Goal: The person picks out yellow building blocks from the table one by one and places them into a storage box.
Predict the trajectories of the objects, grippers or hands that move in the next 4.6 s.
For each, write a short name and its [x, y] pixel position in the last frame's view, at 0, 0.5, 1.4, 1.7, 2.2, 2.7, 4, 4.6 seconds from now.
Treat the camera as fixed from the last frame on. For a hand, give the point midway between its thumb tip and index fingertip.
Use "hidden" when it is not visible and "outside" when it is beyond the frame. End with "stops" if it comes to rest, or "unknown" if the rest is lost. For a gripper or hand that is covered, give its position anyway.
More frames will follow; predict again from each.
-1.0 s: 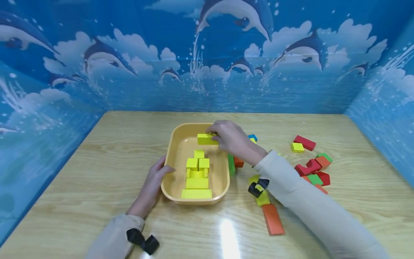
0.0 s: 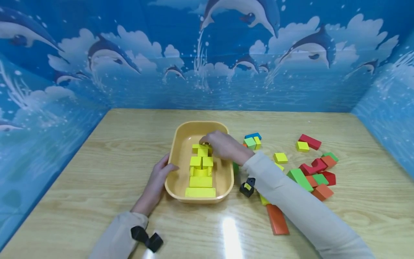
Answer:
tan plastic storage box: [200, 161] [200, 161] [207, 167] [211, 171] stops
long yellow block: [201, 148] [213, 151] stops
yellow cylinder block: [259, 180] [259, 180] [259, 180] [261, 179] [243, 156] [228, 159] [231, 172] [232, 169]
orange rectangular block: [243, 160] [243, 160] [250, 154] stops
long green block: [236, 168] [236, 168] [245, 164] [247, 164] [246, 158] stops
left hand: [176, 159] [176, 159] [182, 167] [185, 169] stops
right hand: [208, 145] [215, 139] [261, 179] [257, 185] [238, 161] [224, 161] [224, 172] [225, 169]

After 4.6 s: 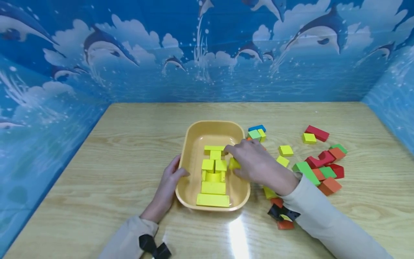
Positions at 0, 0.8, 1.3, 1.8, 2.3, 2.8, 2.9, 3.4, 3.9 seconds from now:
yellow cylinder block: [235, 164] [217, 170] [213, 174] [214, 184] [208, 198] [216, 199] [214, 194] [213, 173] [213, 173]
right hand: [228, 164] [208, 171] [207, 177] [212, 176] [205, 202] [215, 199] [212, 194] [210, 175] [207, 172]

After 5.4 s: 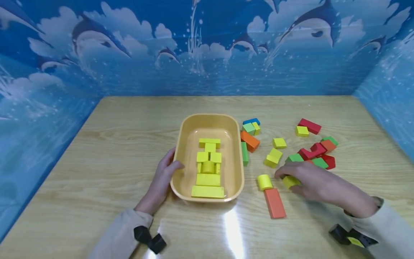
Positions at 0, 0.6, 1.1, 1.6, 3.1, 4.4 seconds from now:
yellow cube block: [290, 181] [231, 133] [213, 133] [210, 135] stops
small yellow block: [279, 143] [279, 143] [279, 143] [279, 143] [282, 146] [224, 142]
right hand: [281, 186] [226, 137] [212, 132] [210, 133] [288, 148] [221, 142]

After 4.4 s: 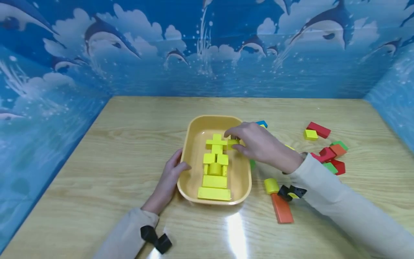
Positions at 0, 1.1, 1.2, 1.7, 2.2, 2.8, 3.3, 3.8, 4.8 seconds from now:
small yellow block: [232, 144] [228, 151] stops
small yellow block: [311, 135] [311, 135] [311, 135] [311, 135] [309, 135] [305, 136] [242, 131] [204, 146] [206, 152]
right hand: [229, 144] [228, 150] [228, 150] [233, 146] [303, 136] [302, 138] [243, 134] [204, 147] [203, 153]

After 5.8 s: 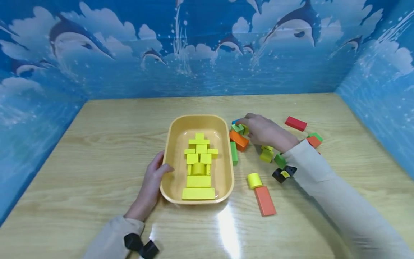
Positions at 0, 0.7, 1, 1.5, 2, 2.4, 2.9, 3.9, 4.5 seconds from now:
small yellow block: [246, 129] [238, 121] [215, 135] [211, 144] stops
small yellow block: [267, 155] [267, 155] [267, 155] [267, 155] [267, 155] [267, 155] [264, 153] [187, 142] [189, 146]
right hand: [241, 130] [233, 126] [214, 134] [210, 145] [227, 126] [261, 145] [259, 154] [186, 140] [190, 142]

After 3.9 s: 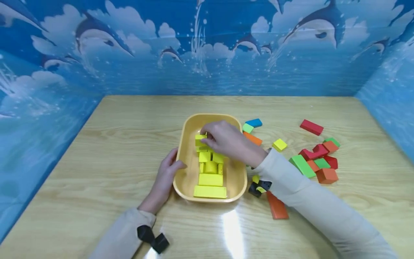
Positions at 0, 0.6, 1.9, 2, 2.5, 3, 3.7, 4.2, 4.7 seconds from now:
small yellow block: [279, 145] [279, 145] [276, 129] [267, 123] [218, 119] [215, 126] stops
yellow cylinder block: [256, 178] [256, 178] [256, 178] [256, 178] [256, 178] [256, 178] [256, 178] [256, 178] [260, 164]
right hand: [200, 139] [204, 140] [268, 133] [260, 127] [217, 121] [214, 126] [221, 122] [264, 179] [256, 169]

